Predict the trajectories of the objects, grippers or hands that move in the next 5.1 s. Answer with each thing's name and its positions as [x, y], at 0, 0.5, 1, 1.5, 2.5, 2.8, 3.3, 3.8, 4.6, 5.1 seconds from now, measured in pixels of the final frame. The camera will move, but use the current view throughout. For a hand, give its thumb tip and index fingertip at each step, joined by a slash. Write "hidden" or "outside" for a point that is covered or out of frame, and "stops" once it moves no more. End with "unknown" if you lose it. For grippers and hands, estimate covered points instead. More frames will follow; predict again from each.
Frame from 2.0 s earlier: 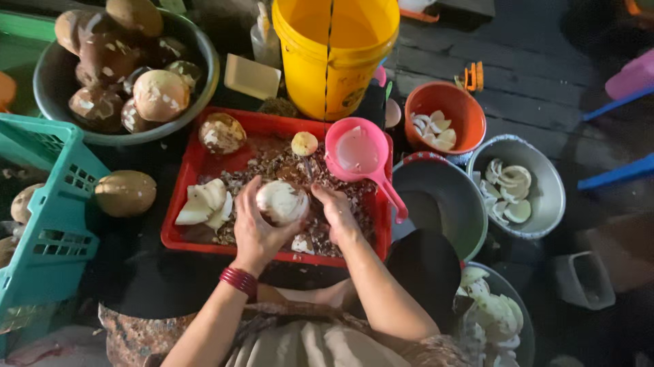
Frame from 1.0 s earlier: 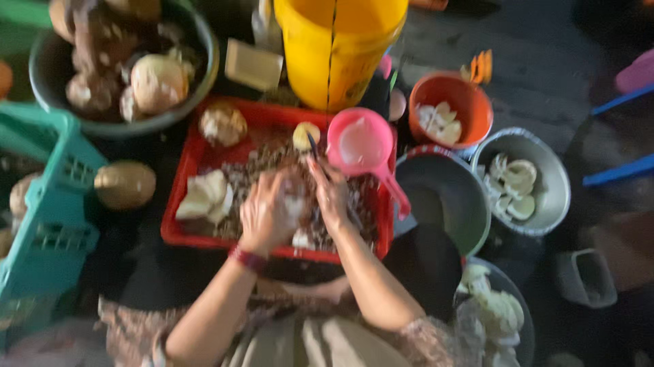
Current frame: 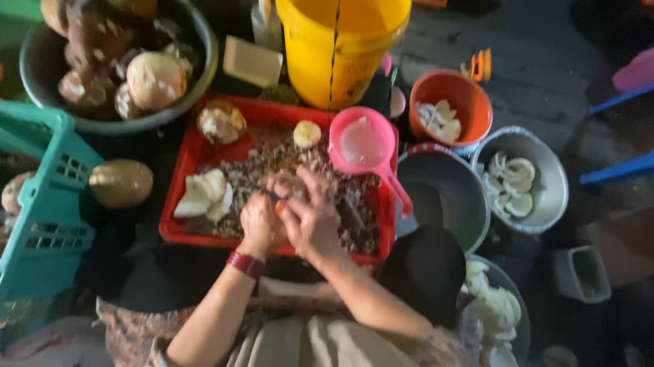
partly peeled white coconut: [283, 202] [294, 202] [293, 204] [284, 195] [281, 189] [281, 190] [283, 197] [286, 188] [290, 189] [285, 184]
small dark peeler: [271, 195] [304, 153] hidden hidden [263, 193] [278, 179] [290, 155] [280, 177] [315, 151] hidden
left hand: [308, 214]/[293, 177] [305, 221]/[286, 181] [307, 219]/[294, 180] [303, 205]/[289, 174] [298, 200]/[287, 163] [295, 203]/[279, 174] [291, 208]/[282, 168] [301, 201]/[288, 162] [306, 210]/[291, 165] [300, 197]/[289, 163]
right hand: [291, 196]/[291, 187] [296, 176]/[288, 175] [322, 170]/[312, 168] [302, 173]/[300, 168] [281, 199]/[282, 186] [287, 188]/[290, 177] [291, 179]/[294, 178] [293, 181]/[292, 170] [317, 177]/[310, 173] [294, 180]/[304, 169]

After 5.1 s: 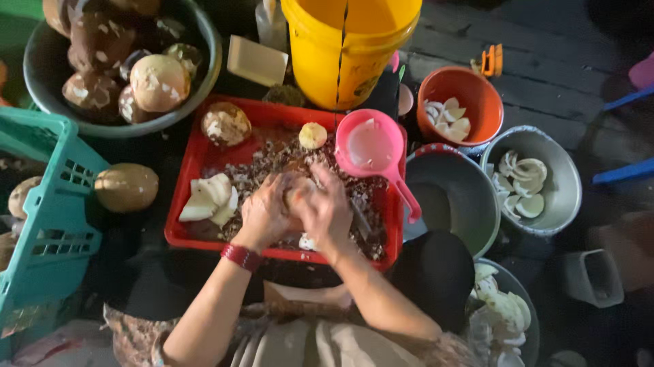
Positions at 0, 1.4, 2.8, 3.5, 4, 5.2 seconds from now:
partly peeled white coconut: [294, 200] [287, 212] [293, 206] [300, 210] [293, 204] [290, 199]
small dark peeler: hidden [264, 219] hidden hidden hidden [279, 186]
left hand: [310, 213]/[298, 177] [305, 224]/[290, 184] [308, 227]/[294, 185] [310, 218]/[303, 183] [297, 211]/[297, 177] [310, 214]/[296, 173]
right hand: [304, 195]/[314, 184] [282, 228]/[283, 209] [306, 183]/[298, 182] [309, 183]/[304, 182] [309, 179]/[305, 179] [298, 198]/[300, 185]

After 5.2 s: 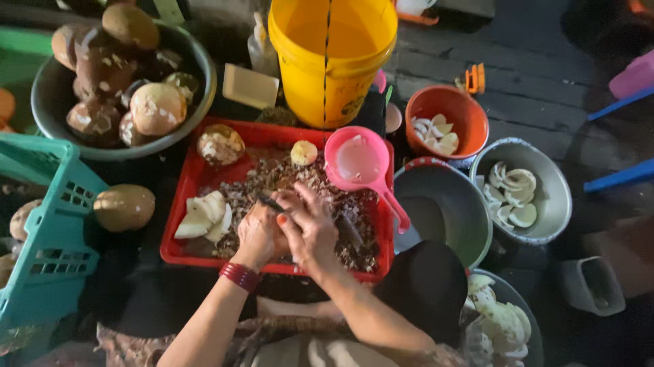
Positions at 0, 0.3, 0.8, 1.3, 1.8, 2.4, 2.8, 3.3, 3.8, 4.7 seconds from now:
small dark peeler: [270, 203] [271, 190] [277, 192] [284, 195] [302, 183] [320, 172] [299, 181] [268, 195] hidden hidden
right hand: [288, 214]/[291, 201] [290, 203]/[293, 193] [290, 193]/[284, 191] [298, 198]/[295, 191] [291, 188]/[283, 189] [312, 192]/[306, 198] [292, 187]/[290, 192] [290, 207]/[290, 193] [309, 195]/[303, 190] [316, 188]/[307, 185]

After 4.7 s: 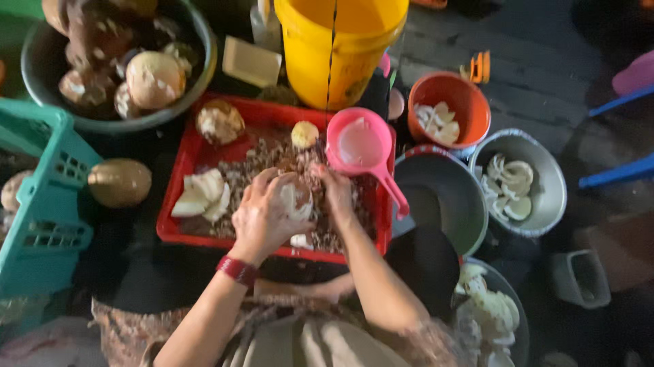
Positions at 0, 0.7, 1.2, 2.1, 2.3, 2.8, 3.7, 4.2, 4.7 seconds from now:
partly peeled white coconut: [289, 200] [286, 198] [285, 198] [282, 197] [282, 194] [276, 197] [272, 195] [281, 197] [279, 192]
small dark peeler: hidden hidden hidden [278, 174] hidden hidden [265, 181] hidden hidden
left hand: [304, 223]/[289, 176] [296, 208]/[283, 173] [299, 219]/[283, 174] [293, 210]/[281, 170] [297, 207]/[283, 171] [294, 210]/[288, 178] [279, 195]/[275, 178] [283, 202]/[277, 169] [293, 211]/[277, 172]
right hand: [317, 174]/[308, 171] [288, 170]/[280, 169] [294, 173]/[286, 165] [296, 178]/[293, 175] [292, 177]/[289, 174] [285, 190]/[290, 184] [288, 187]/[290, 179] [290, 170]/[281, 171] [293, 169]/[285, 170]

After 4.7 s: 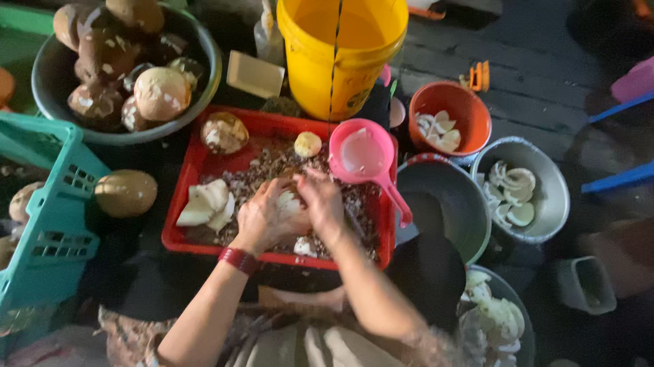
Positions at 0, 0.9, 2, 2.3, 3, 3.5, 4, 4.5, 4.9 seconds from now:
small dark peeler: hidden [302, 161] hidden hidden [295, 160] [265, 195] [293, 172] [316, 152] [304, 164]
left hand: [301, 223]/[286, 185] [296, 219]/[296, 180] [307, 208]/[287, 177] [304, 227]/[288, 179] [300, 214]/[290, 178] [302, 209]/[285, 179] [307, 221]/[294, 181] [304, 228]/[271, 176] [303, 228]/[297, 184]
right hand: [301, 182]/[293, 183] [306, 172]/[302, 177] [294, 180]/[292, 185] [316, 181]/[307, 180] [294, 179]/[293, 177] [282, 204]/[282, 186] [323, 179]/[312, 180] [318, 167]/[307, 166] [306, 176]/[298, 173]

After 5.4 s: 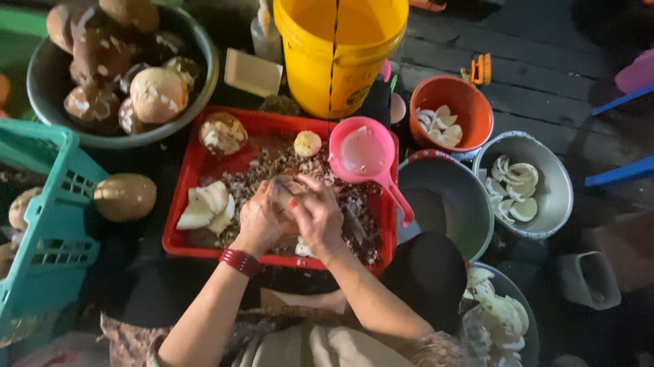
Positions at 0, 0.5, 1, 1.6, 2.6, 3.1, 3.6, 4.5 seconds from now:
partly peeled white coconut: [285, 202] [287, 207] [288, 207] [284, 208] [281, 208] [259, 207] [255, 198] [261, 196]
small dark peeler: [284, 190] [303, 183] [301, 171] [288, 171] [322, 164] [293, 192] hidden hidden
large steel knife: [355, 222] [355, 222] [355, 222] [355, 222] [355, 222] [355, 222] [340, 190] [292, 163]
left hand: [305, 212]/[294, 178] [310, 229]/[270, 188] [305, 230]/[283, 185] [298, 220]/[281, 183] [296, 236]/[263, 182] [274, 218]/[238, 177] [212, 194]/[254, 177] [225, 192]/[259, 176]
right hand: [295, 197]/[297, 185] [310, 191]/[302, 185] [300, 191]/[294, 189] [290, 187]/[289, 180] [323, 177]/[312, 173] [302, 208]/[297, 205] [342, 216]/[350, 188] [306, 216]/[303, 203]

